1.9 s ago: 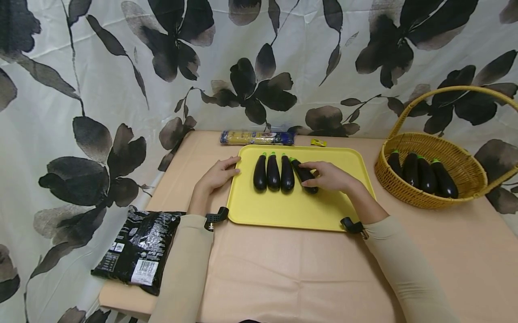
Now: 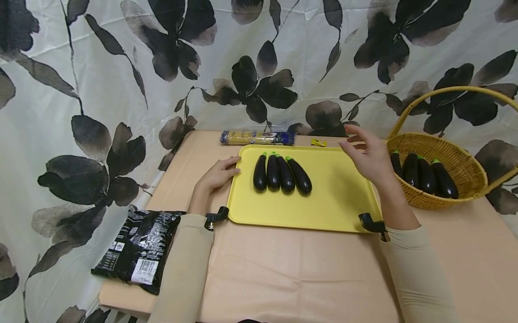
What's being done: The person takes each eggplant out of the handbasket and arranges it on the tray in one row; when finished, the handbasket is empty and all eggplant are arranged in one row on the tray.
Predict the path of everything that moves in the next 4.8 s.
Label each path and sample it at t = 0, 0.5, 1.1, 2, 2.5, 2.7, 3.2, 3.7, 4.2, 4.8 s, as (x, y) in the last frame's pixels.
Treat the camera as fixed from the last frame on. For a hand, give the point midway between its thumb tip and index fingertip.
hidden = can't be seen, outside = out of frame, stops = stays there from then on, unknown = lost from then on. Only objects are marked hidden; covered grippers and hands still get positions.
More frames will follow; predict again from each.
long dark eggplant without green stem: (411, 170) (411, 170) (411, 170) (410, 169) (410, 169) (409, 169) (410, 166) (414, 159) (409, 145) (395, 146)
right hand: (341, 133) (370, 131) (403, 140) (409, 157) (405, 160) (404, 161) (406, 158) (417, 144) (412, 138) (399, 140)

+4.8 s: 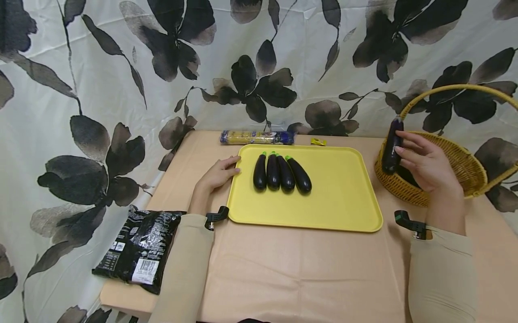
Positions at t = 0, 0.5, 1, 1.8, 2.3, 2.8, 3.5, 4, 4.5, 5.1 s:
long dark eggplant without green stem: (393, 146) (369, 147) (351, 149) (329, 154) (320, 166) (319, 171) (315, 176) stops
right hand: (398, 140) (371, 141) (350, 144) (326, 151) (314, 161) (312, 166) (309, 169) (308, 170) (310, 168) (333, 148)

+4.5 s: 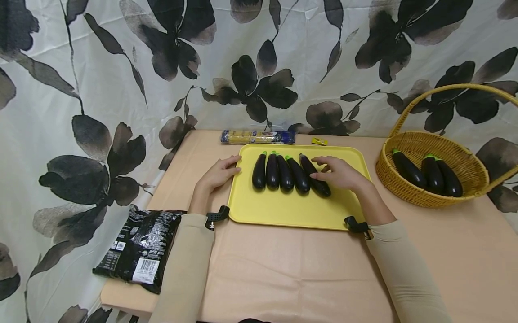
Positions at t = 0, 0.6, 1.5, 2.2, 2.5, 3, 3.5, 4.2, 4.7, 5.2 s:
dark eggplant with green stem: (409, 170) (409, 170) (409, 170) (409, 170) (409, 170) (408, 171) (408, 170) (411, 162) (410, 148) (401, 143)
right hand: (311, 167) (334, 147) (385, 137) (407, 147) (408, 152) (407, 154) (401, 159) (410, 145) (410, 136) (401, 133)

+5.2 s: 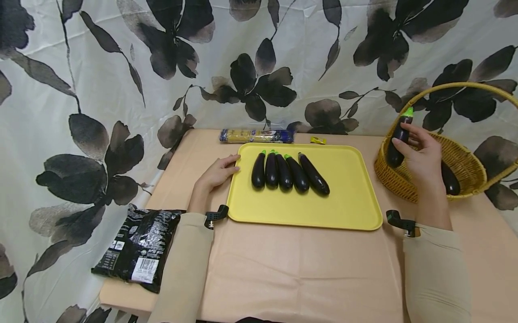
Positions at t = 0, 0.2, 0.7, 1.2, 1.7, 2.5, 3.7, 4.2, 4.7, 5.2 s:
dark eggplant with green stem: (400, 140) (392, 139) (368, 142) (350, 150) (339, 159) (329, 172) stops
right hand: (399, 131) (392, 130) (366, 133) (347, 142) (334, 152) (322, 165) (344, 148) (365, 137) (386, 134) (401, 136)

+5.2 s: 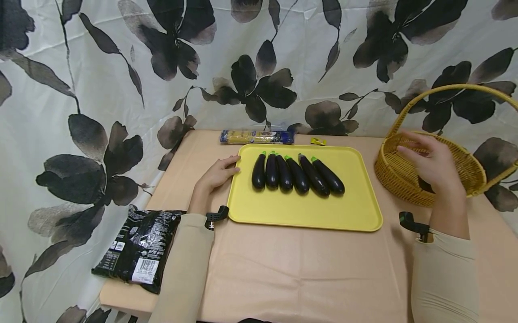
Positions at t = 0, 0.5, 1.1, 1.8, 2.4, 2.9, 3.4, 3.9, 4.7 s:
dark eggplant with green stem: (426, 182) (426, 182) (427, 174) (422, 171) (416, 168) (416, 155) (412, 146) (412, 142) (384, 140)
right hand: (400, 138) (416, 144) (421, 155) (422, 161) (411, 164) (413, 145) (410, 138) (406, 136) (380, 135)

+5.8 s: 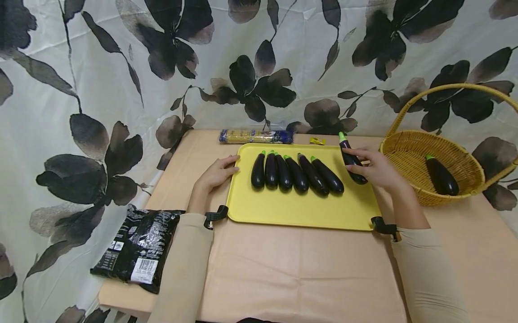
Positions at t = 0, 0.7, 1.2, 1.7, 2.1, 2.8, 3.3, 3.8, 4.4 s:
dark eggplant with green stem: (352, 161) (343, 173) (340, 175) stops
right hand: (344, 157) (337, 168) (337, 171) (333, 173) (334, 169) (379, 143) (401, 139) (417, 146) (424, 157)

